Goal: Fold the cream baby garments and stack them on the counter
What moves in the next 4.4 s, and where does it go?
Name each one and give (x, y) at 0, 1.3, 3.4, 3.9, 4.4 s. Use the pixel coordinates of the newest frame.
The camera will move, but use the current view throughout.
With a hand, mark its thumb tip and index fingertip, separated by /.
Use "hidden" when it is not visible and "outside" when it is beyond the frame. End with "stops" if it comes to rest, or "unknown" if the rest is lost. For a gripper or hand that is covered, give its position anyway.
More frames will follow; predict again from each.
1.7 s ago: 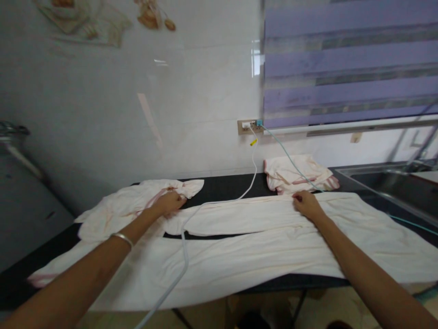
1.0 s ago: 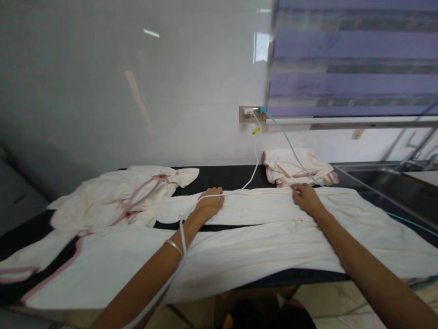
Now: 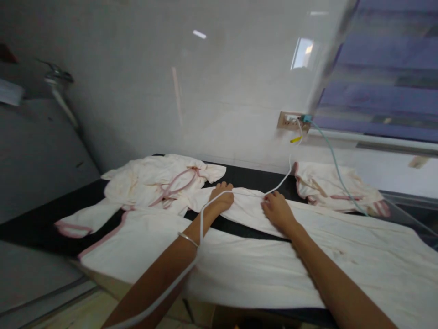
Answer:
left hand: (231, 194)/(232, 192) (220, 196)/(224, 187) (177, 151)/(177, 156) (166, 168)/(171, 165) (170, 164)/(165, 170)

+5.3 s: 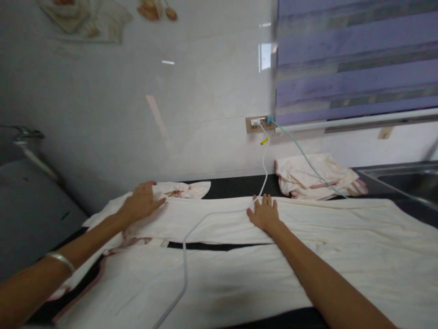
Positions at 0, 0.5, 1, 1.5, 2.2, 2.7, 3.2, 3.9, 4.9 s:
cream pants with pink trim: (264, 251) (263, 248) (263, 248) (261, 253) (258, 246) (254, 246) (247, 243) (247, 246) (253, 249)
left hand: (169, 197)/(161, 186) (252, 198)/(251, 202) (254, 206)/(255, 205) (261, 216)/(261, 200) (256, 213)/(255, 203) (257, 212)/(256, 202) (256, 216)/(255, 206) (256, 217)/(255, 206) (350, 250)/(340, 230)
right hand: (248, 211)/(256, 196) (253, 198)/(258, 189) (256, 202)/(258, 201) (257, 204)/(257, 202) (289, 200)/(288, 196) unknown

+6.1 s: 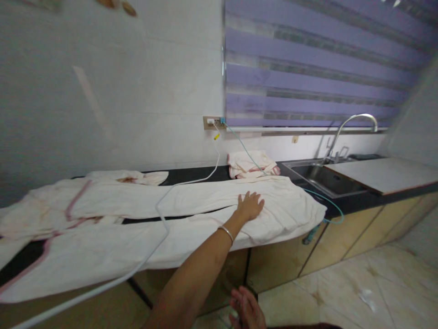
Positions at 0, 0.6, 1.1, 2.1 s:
cream pants with pink trim: (205, 217) (200, 219) (200, 222) (199, 223)
left hand: (264, 200)/(260, 194) (232, 218)/(231, 207) (233, 217)/(232, 207) (204, 211)/(201, 201)
right hand: (245, 293)/(241, 288) (232, 246)/(234, 237) (225, 264)/(229, 260) (192, 263)/(197, 250)

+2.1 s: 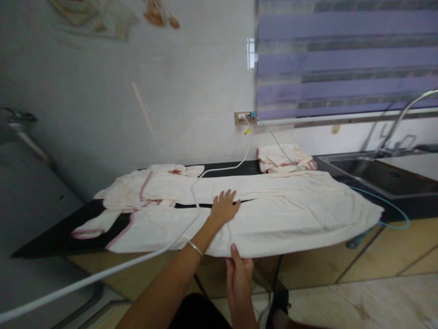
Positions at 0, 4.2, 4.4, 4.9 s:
left hand: (239, 202)/(235, 192) (179, 205)/(174, 210) (182, 200)/(177, 204) (174, 192)/(168, 199)
right hand: (235, 245)/(236, 235) (184, 250)/(186, 255) (184, 248)/(185, 251) (179, 252)/(177, 257)

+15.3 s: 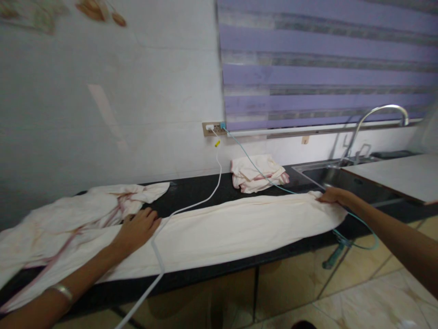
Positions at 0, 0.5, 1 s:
left hand: (158, 219)/(156, 220) (222, 231)/(228, 220) (294, 212)/(280, 197)

